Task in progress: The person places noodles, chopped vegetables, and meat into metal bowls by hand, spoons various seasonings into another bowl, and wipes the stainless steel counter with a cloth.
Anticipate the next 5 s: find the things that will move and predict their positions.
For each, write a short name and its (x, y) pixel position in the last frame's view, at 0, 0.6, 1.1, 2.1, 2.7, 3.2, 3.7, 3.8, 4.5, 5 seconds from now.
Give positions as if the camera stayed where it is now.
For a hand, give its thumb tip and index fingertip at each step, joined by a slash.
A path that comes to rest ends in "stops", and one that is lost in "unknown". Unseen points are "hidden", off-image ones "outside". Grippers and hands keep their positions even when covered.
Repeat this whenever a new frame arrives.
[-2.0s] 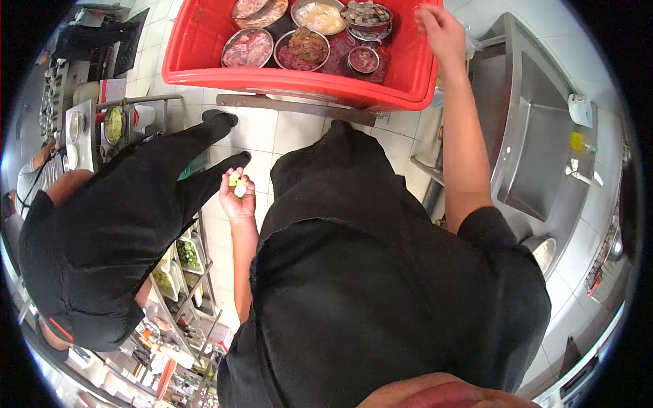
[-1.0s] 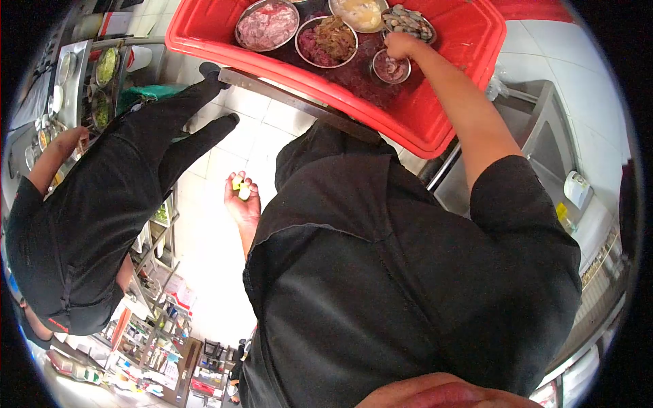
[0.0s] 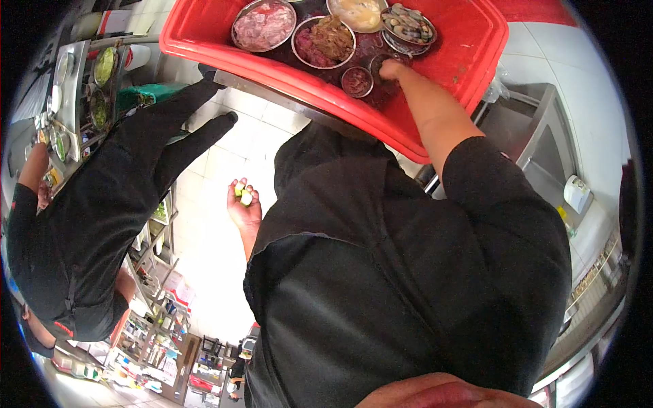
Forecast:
right hand: (381, 75)/(385, 76) (388, 71)/(387, 71) (392, 67)/(393, 69) (384, 63)/(387, 59) (370, 71)/(375, 63) (372, 69)/(378, 65) stops

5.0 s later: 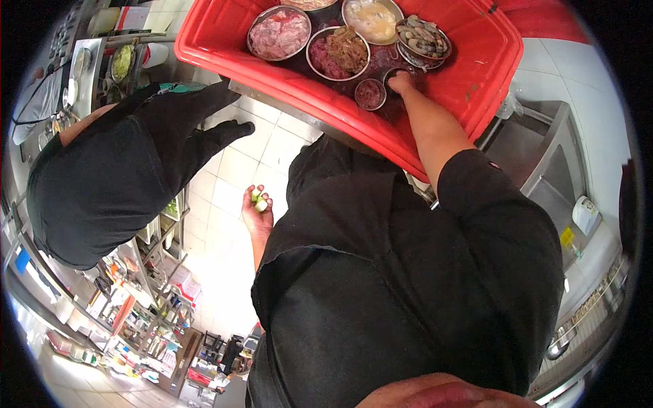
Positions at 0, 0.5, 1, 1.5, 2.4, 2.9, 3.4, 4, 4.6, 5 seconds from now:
green cucumber pieces: (259, 200) (260, 200) (260, 198) (259, 198) (258, 199) (259, 200) (237, 208) (218, 236) (206, 270) (223, 295)
handful of raw shrimp: hidden hidden hidden hidden (395, 83) (363, 61) (294, 74) (190, 179) (177, 242) (191, 264)
left hand: (247, 190)/(252, 187) (248, 190)/(253, 187) (247, 187)/(253, 185) (248, 188)/(253, 185) (247, 189)/(252, 186) (247, 191)/(252, 188) (226, 199)/(229, 197) (208, 233)/(210, 229) (200, 273)/(199, 269) (220, 297)/(219, 294)
right hand: (392, 79)/(395, 75) (388, 80)/(389, 74) (381, 78)/(381, 79) (375, 80)/(378, 80) (391, 76)/(388, 74) (367, 59)/(358, 48) (301, 84)/(293, 61) (192, 182)/(182, 172) (178, 240)/(174, 243) (191, 263)/(190, 265)

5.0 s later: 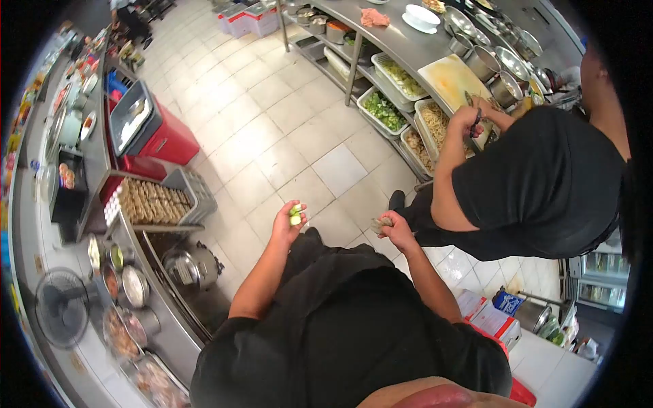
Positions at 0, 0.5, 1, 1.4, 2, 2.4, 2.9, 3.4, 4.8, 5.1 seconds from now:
green cucumber pieces: (296, 214) (263, 167) (255, 88) (279, 63) (307, 24) (303, 7) outside hidden outside outside
handful of raw shrimp: (381, 224) (373, 173) (342, 73) (347, 35) outside hidden hidden hidden hidden hidden
left hand: (293, 202)/(297, 202) (259, 144)/(263, 145) (253, 68)/(258, 69) (280, 38)/(285, 40) outside outside outside outside outside outside
right hand: (382, 228)/(379, 220) (374, 175)/(374, 168) (342, 70)/(342, 72) (355, 31)/(350, 34) outside outside outside outside (470, 21)/(477, 25) (470, 26)/(472, 30)

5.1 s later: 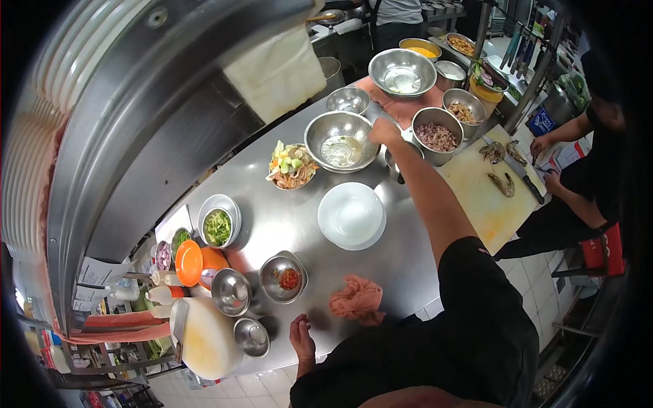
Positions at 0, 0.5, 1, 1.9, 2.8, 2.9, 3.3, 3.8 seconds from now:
pink-orange wiping cloth: (357, 299) (357, 299) (357, 299) (357, 299) (306, 259) (297, 240) (280, 220) (263, 238)
left hand: (301, 322)/(304, 316) (295, 331)/(297, 325) (296, 331)/(297, 325) (287, 370)/(288, 364) (274, 349)/(277, 342) (276, 351)/(279, 344) (283, 373)/(285, 367) (285, 379)/(287, 373)
right hand: (376, 134)/(377, 131) (362, 117)/(357, 112) (353, 110)/(353, 107) (246, 317)/(238, 307) (292, 248)/(300, 232) (280, 230)/(288, 213) (267, 219)/(261, 212) (264, 234)/(257, 237)

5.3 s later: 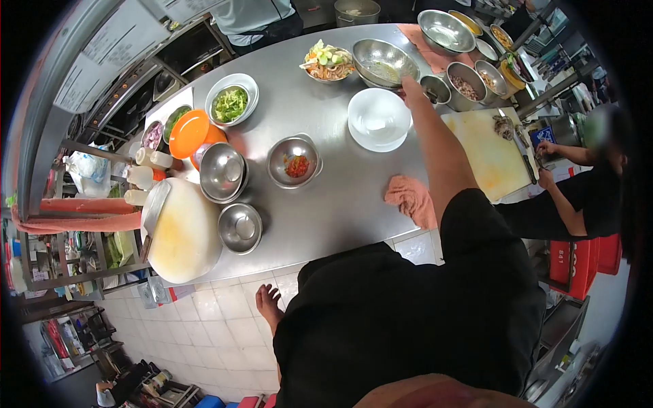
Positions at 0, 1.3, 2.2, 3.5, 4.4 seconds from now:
pink-orange wiping cloth: (410, 199) (410, 199) (405, 190) (453, 220) (308, 205)
large steel mixing bowl with residue: (385, 63) (422, 54) stops
white bowl on a white plate: (379, 119) (376, 116) (347, 98) stops
left hand: (262, 288)/(264, 285) (266, 274)/(269, 271) (267, 274)/(268, 272) (268, 292)/(270, 290) (278, 322)/(280, 320)
right hand: (402, 74)/(398, 79) (392, 137)/(390, 140) (409, 208)/(406, 199) (457, 213)/(457, 208) (302, 231)/(296, 217)

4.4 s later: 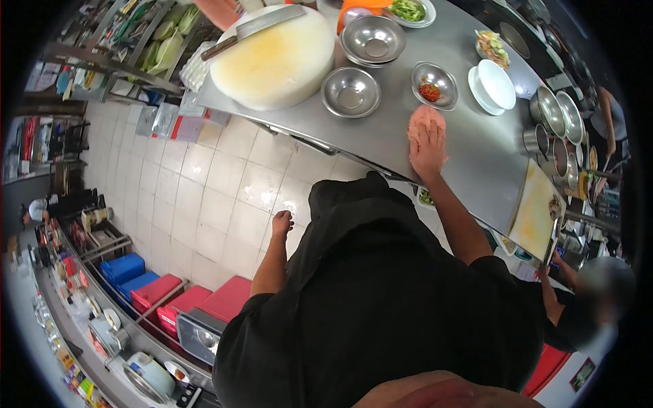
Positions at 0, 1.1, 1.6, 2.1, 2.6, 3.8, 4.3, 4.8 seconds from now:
pink-orange wiping cloth: (425, 124) (329, 95) (344, 130) (416, 147) (416, 147) hidden hidden hidden
small empty steel bowl: (351, 93) (335, 97) (348, 105) (363, 108) (351, 103) (160, 122) (139, 115) (130, 81)
left hand: (289, 211)/(290, 211) (312, 103)/(318, 104) (321, 111)/(323, 111) (340, 113)/(338, 113) (330, 108)/(327, 108) (146, 139)/(146, 145) (131, 129)/(130, 133) (121, 92)/(119, 96)
right hand: (415, 138)/(421, 123) (339, 108)/(333, 91) (367, 115)/(352, 108) (403, 96)/(400, 87) (374, 89)/(374, 82) (149, 88)/(149, 85) (145, 70)/(148, 68) (134, 35)/(141, 27)

